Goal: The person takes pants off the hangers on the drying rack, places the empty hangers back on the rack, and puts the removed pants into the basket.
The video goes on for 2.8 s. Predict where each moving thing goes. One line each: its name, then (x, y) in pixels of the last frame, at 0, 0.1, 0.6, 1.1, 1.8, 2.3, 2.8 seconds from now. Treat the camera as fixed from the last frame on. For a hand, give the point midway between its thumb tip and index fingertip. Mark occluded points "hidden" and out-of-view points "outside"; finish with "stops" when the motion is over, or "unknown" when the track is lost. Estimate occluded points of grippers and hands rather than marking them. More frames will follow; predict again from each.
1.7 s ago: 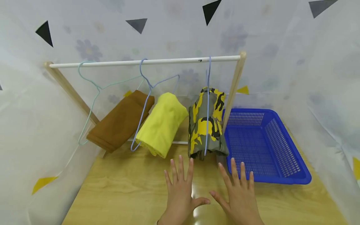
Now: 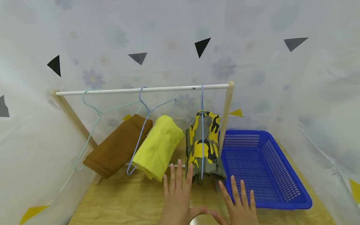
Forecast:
left hand: (203, 188) (204, 186) (208, 174) (208, 153) (201, 128) (203, 121) (202, 113)

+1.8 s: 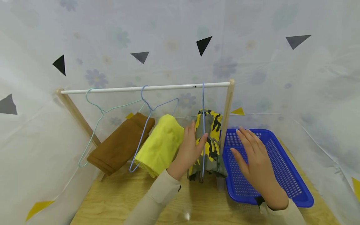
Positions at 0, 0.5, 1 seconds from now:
left hand: (202, 126) (204, 119) (203, 112)
right hand: (237, 142) (237, 115) (235, 97)

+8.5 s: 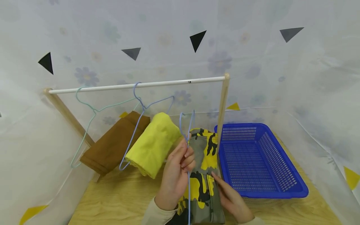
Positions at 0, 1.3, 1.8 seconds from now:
yellow and grey camouflage pants: (204, 178) (207, 171) (208, 169)
light blue wire hanger: (188, 156) (183, 162) (185, 164)
left hand: (189, 138) (181, 141) (183, 144)
right hand: (215, 174) (215, 160) (217, 157)

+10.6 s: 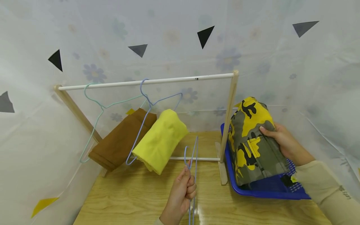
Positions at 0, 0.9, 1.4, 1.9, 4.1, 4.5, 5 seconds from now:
yellow and grey camouflage pants: (255, 144) (253, 147) (256, 149) (258, 150) (265, 157) (264, 159) (263, 160)
right hand: (261, 127) (260, 129) (264, 133) (268, 131) (289, 139) (275, 143) (273, 147)

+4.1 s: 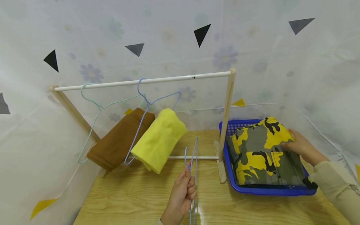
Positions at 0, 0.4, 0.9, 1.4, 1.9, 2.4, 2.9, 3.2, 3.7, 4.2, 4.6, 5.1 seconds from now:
yellow and grey camouflage pants: (263, 155) (262, 156) (261, 158) (260, 159) (259, 160) (259, 160) (260, 154) (260, 154) (260, 153) (259, 160) (256, 162) (256, 162)
light blue wire hanger: hidden (192, 180) (192, 179) (192, 180) (191, 179) (193, 179) (195, 178) (196, 177) (199, 170) (200, 161) (200, 152) (199, 136)
right hand: (287, 136) (273, 141) (271, 144) (266, 146) (244, 155) (242, 157) (241, 160) (241, 160) (242, 159) (243, 154) (240, 144) (238, 143)

